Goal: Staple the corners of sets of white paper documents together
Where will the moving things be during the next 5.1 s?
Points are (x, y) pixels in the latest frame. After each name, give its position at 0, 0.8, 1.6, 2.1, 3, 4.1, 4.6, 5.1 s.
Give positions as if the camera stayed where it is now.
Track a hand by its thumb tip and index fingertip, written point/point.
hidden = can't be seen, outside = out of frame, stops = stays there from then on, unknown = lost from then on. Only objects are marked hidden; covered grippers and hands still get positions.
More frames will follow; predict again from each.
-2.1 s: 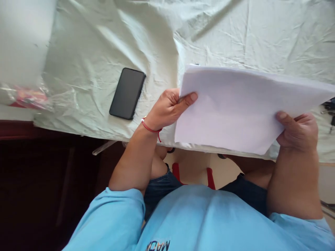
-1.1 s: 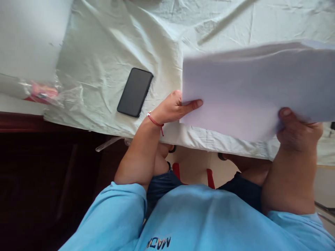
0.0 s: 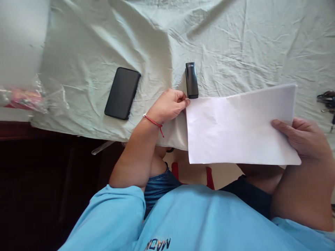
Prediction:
stack of white paper documents: (241, 128) (242, 128) (238, 138) (241, 109) (238, 99) (244, 90) (246, 88) (245, 85)
left hand: (189, 103)/(185, 109) (185, 84)/(186, 89) (190, 88)/(191, 92) (192, 90)/(183, 92) (194, 91)/(175, 102) (199, 96)/(177, 109) (200, 98)/(178, 111) (201, 104)/(179, 111)
right hand: (269, 124)/(269, 125) (269, 124)/(272, 127) (267, 127)/(267, 123) (285, 111)/(287, 108) (277, 105)/(277, 101) (284, 100)/(283, 106) (290, 99)/(290, 111) unknown

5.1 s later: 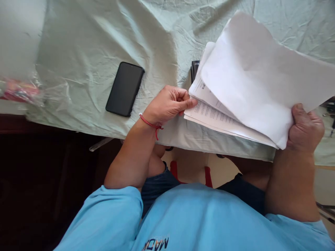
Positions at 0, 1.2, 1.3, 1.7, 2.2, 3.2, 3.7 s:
stack of white paper documents: (254, 87) (250, 90) (250, 89) (250, 89) (248, 95) (247, 90) (249, 84)
left hand: (208, 104)/(184, 110) (202, 92)/(184, 104) (202, 91)/(183, 104) (199, 89)/(180, 104) (196, 76)/(183, 103) (206, 98)/(192, 101) (203, 92)/(188, 102)

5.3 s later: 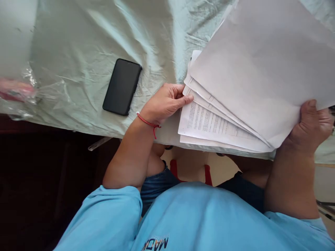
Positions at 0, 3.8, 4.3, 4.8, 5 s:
stack of white paper documents: (254, 78) (250, 111) (251, 97) (248, 101) (248, 120)
left hand: (202, 100)/(193, 105) (197, 108)/(203, 101) (199, 102)/(200, 105) (210, 97)/(201, 111) (208, 93)/(190, 107)
right hand: (310, 100)/(304, 103) (264, 118)/(274, 115) (267, 120)/(279, 116) (282, 115)/(293, 111) (276, 119)/(281, 114)

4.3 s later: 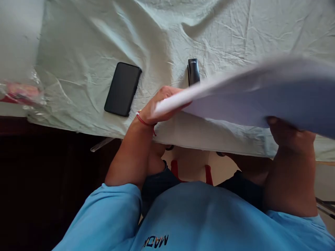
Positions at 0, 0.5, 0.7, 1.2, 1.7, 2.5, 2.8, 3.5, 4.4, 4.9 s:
stack of white paper documents: (246, 96) (244, 101) (245, 119) (246, 133) (238, 131) (238, 129) (239, 127) (240, 126) (242, 115) (228, 111)
left hand: (196, 102)/(197, 105) (206, 97)/(198, 111) (205, 94)/(187, 107) (201, 104)/(196, 109) (189, 104)/(190, 104) (187, 98)/(185, 90) (191, 90)/(195, 83) (189, 94)/(199, 91) (154, 43)/(187, 73) (187, 90)/(179, 94)
right hand: (264, 119)/(275, 114) (278, 113)/(289, 109) (272, 117)/(278, 113) (268, 127)/(271, 120) (267, 118)/(268, 118) (267, 115)/(268, 113) (268, 114)/(270, 112) (268, 115)/(270, 114) (280, 105)/(279, 102) (271, 102)/(272, 97)

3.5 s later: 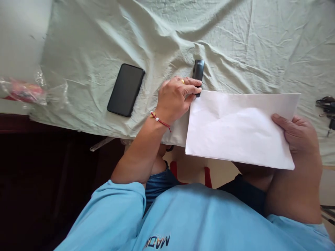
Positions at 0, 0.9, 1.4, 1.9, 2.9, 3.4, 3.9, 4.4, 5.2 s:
stack of white paper documents: (241, 128) (243, 118) (230, 113) (231, 107) (235, 87) (242, 85) (248, 82) (243, 81) (241, 82)
black stapler: (197, 77) (197, 70) (197, 70) (197, 70) (197, 70) (197, 70) (197, 70) hidden hidden
left hand: (191, 95)/(202, 93) (161, 45)/(191, 75) (190, 91)/(182, 95) unknown
right hand: (269, 118)/(270, 116) (281, 108)/(280, 105) (272, 105)/(273, 100) (266, 105)/(267, 101) (281, 97)/(287, 95) (284, 96)/(289, 92) (288, 94)/(294, 87) (286, 93)/(291, 85) (282, 93)/(285, 86)

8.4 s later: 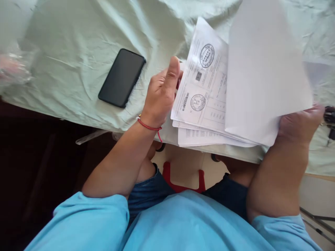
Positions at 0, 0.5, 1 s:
left hand: (175, 54)/(183, 80) (195, 85)/(192, 82) unknown

